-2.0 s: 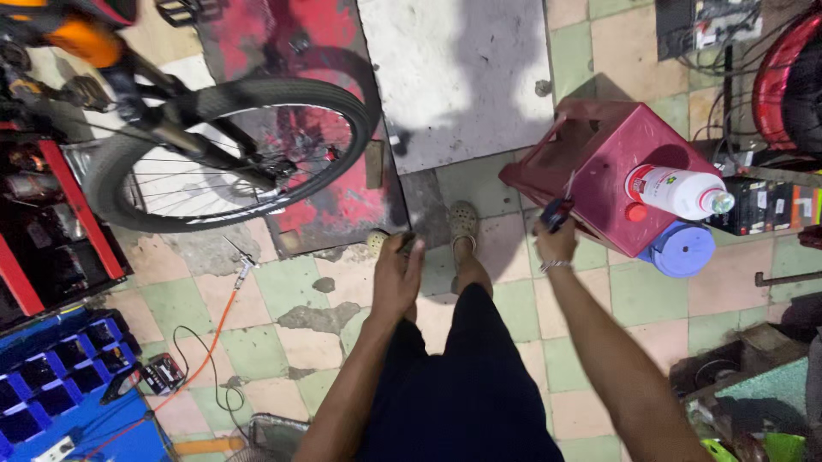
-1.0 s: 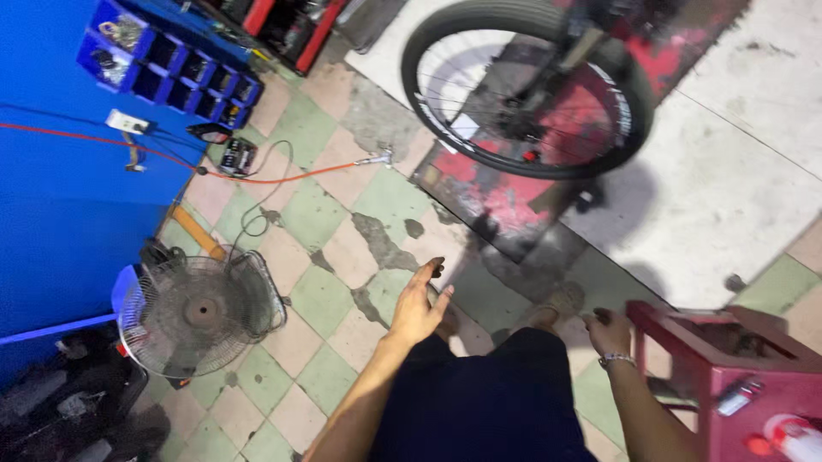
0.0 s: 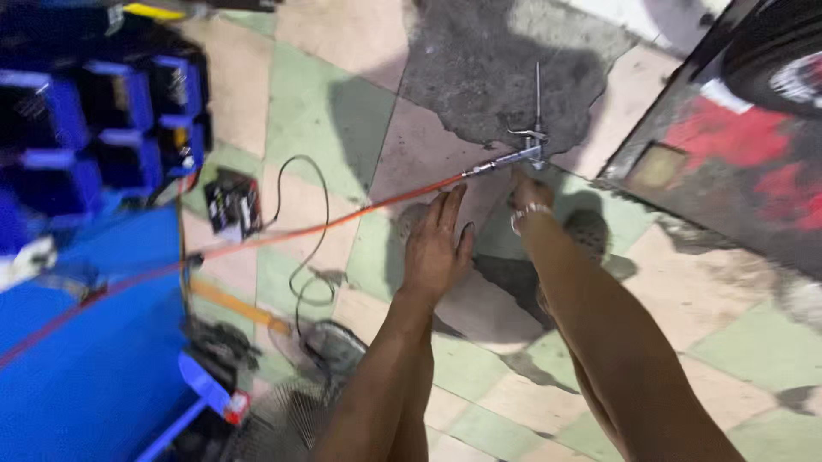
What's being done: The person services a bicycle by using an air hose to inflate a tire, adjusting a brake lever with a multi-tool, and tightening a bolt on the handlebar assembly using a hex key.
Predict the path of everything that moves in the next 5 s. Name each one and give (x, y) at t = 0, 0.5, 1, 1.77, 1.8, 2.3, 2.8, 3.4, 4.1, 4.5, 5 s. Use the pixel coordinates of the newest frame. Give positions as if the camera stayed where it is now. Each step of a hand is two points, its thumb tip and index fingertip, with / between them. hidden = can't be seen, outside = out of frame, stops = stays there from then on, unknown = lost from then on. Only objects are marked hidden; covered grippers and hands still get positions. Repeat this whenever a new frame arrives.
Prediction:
metal air blow gun with orange hose: (530, 150) (558, 234) outside outside outside outside outside outside outside outside outside
left hand: (469, 229)/(458, 182) (438, 213)/(442, 165) (491, 242)/(543, 182) (569, 407)/(597, 339) (561, 418)/(581, 348) (652, 307)/(604, 288) (637, 256)/(593, 243) (599, 258)/(561, 245) (624, 247)/(586, 238) (643, 241)/(603, 236) (665, 326)/(637, 296)
right hand: (517, 158)/(511, 169) (542, 240)/(544, 217) outside/(578, 432) outside outside outside outside outside outside outside outside

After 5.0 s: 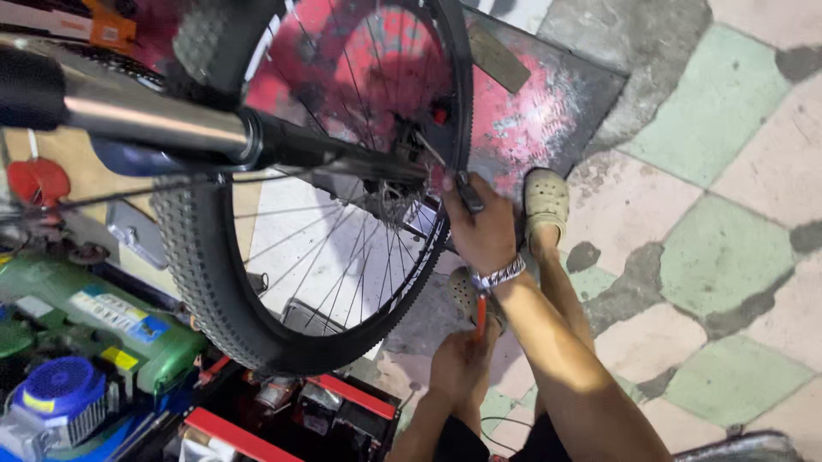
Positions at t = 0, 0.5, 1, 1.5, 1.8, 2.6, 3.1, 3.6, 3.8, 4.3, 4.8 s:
metal air blow gun with orange hose: (467, 193) (469, 179) (464, 128) (474, 179) (430, 216) (431, 211) (465, 203) (465, 198) (471, 190) (487, 196) (480, 187)
left hand: (487, 341)/(480, 340) (517, 340)/(486, 291) (554, 307)/(546, 309) (547, 347)/(541, 351) (522, 365)/(515, 360) (496, 364)/(489, 352) (484, 365)/(473, 365) (479, 360)/(469, 363) (480, 355)/(471, 354) (516, 358)/(503, 369) (515, 347)/(505, 356)
right hand: (451, 186)/(454, 189) (447, 162)/(453, 170) (441, 115)/(465, 144) (456, 150)/(466, 167) (414, 200)/(435, 213) (415, 196)/(432, 199) (453, 181)/(459, 190) (450, 176)/(455, 182) (456, 168)/(460, 184) (476, 164)/(479, 180) (466, 160)/(473, 189)

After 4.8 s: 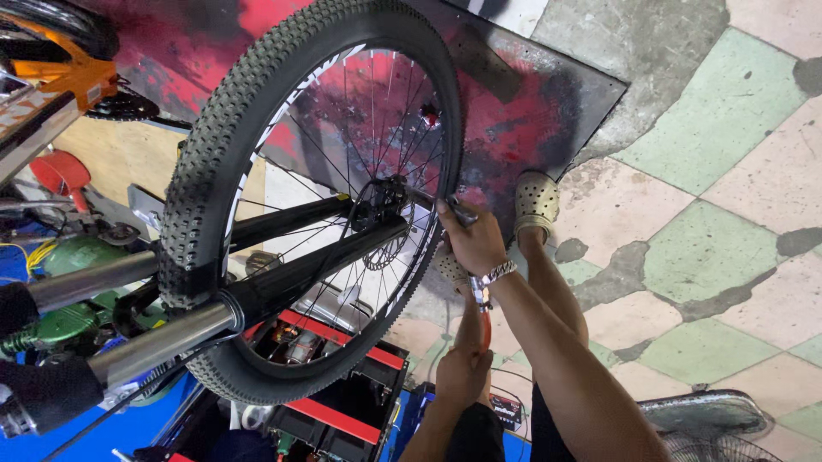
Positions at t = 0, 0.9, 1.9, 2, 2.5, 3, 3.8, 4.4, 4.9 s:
metal air blow gun with orange hose: (461, 213) (454, 278) (568, 457) (553, 411) (404, 231) (404, 233) (387, 211) (397, 178) (420, 256)
bicycle front wheel with knobby tire: (321, 205) (321, 205) (472, 159) (476, 150) (496, 136) (498, 144) (503, 142) (503, 154) (481, 151)
left hand: (490, 353)/(483, 357) (369, 374)/(361, 387) (572, 377)/(541, 281) (584, 391)/(559, 285) (583, 406)/(562, 267) (604, 420)/(587, 297) (602, 426)/(584, 292) (590, 446)/(579, 313) (590, 401)/(572, 312)
right hand: (440, 206)/(451, 226) (439, 272)/(440, 274) (552, 449)/(556, 422) (541, 397)/(543, 382) (378, 219)/(389, 215) (380, 219)/(392, 215) (354, 189)/(375, 189) (368, 161)/(384, 173) (399, 250)/(408, 243)

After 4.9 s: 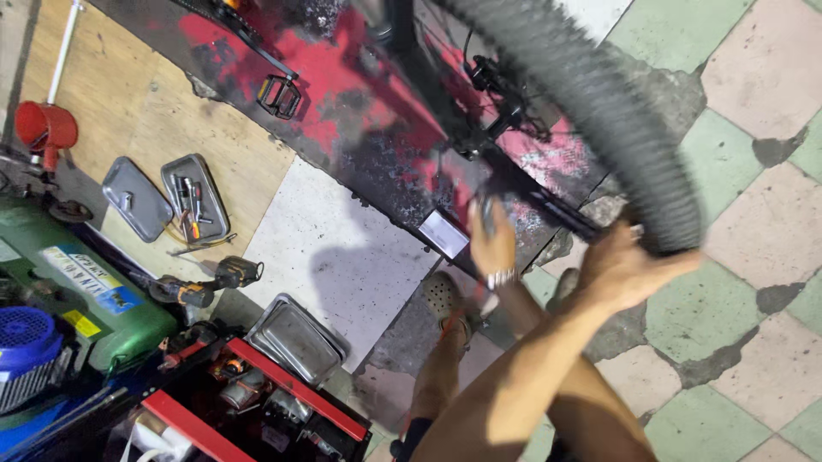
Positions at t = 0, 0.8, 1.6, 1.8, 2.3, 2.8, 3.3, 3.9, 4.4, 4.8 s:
metal air blow gun with orange hose: (487, 216) (532, 195) (525, 168) (529, 193) (526, 312) (454, 362) (482, 386) (498, 395) (476, 405) (448, 417)
bicycle front wheel with knobby tire: (565, 122) (396, 175) (402, 176) (397, 173) (388, 156) stops
left hand: (729, 252)/(682, 205) (395, 340)/(375, 328) (387, 336)/(360, 329) (379, 336)/(345, 325) (384, 342)/(371, 339) (461, 393)/(457, 386) (485, 427)/(480, 422) (561, 380)/(544, 364) (517, 241)/(502, 217) (491, 6)/outside
right hand: (472, 202)/(474, 206) (512, 187)/(520, 184) (501, 162)/(511, 172) (505, 183)/(512, 187) (508, 279)/(498, 288) (503, 326)/(496, 326) (517, 326)/(501, 325) outside/(749, 311) unknown

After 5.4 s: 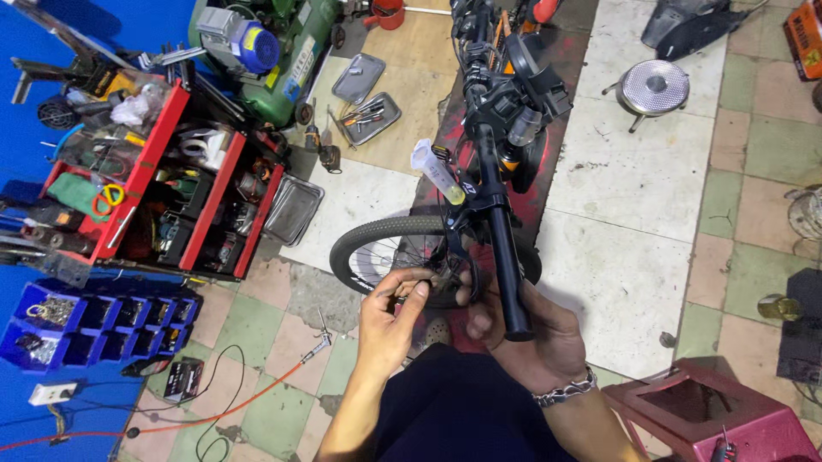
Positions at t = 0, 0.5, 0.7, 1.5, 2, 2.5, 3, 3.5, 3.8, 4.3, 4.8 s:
black brake lever: (460, 257) (455, 259) (446, 259) (437, 266) (446, 270) (432, 268) (441, 271) (434, 268) (431, 268) (442, 270) (442, 269)
left hand: (425, 288)/(430, 276) (422, 290)/(425, 278) (424, 293)/(426, 277) (415, 313)/(422, 288) (428, 313)/(435, 293) (427, 312)/(431, 296) (430, 311)/(431, 295) (431, 308)/(432, 288) (430, 305)/(432, 293) stops
right hand: (534, 283)/(482, 267) (527, 269)/(454, 272) (525, 279)/(427, 289) (524, 278)/(412, 288) (517, 293)/(425, 295) (515, 293)/(426, 301) (514, 288)/(429, 294) (518, 294)/(423, 295) (515, 290)/(424, 297) (514, 282)/(428, 287) (515, 285)/(424, 285)

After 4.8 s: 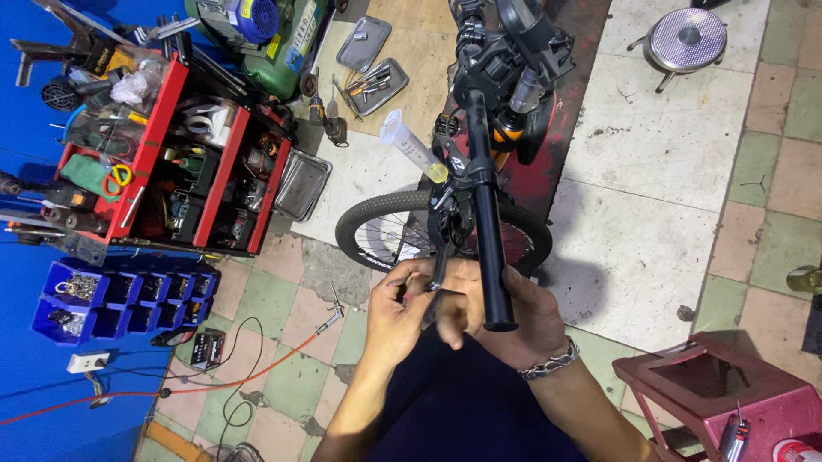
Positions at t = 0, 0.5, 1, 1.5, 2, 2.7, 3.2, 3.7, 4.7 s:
black brake lever: (439, 248) (441, 248) (442, 251) (457, 252) (543, 267) (668, 241) (706, 171) (691, 138) (669, 101)
left hand: (431, 286)/(433, 275) (431, 279)/(434, 267) (434, 285)/(435, 266) (437, 262)/(442, 253) (537, 284)/(532, 275) (638, 260)/(625, 251) (710, 189)/(705, 182) (755, 120)/(725, 135) (715, 61)/(693, 85)
right hand: (516, 265)/(422, 265) (509, 262)/(430, 261) (515, 266)/(428, 274) (528, 272)/(449, 274) (609, 300)/(552, 301) (740, 239)/(706, 264) (788, 135)/(768, 140) (762, 86)/(720, 138) (687, 74)/(692, 80)

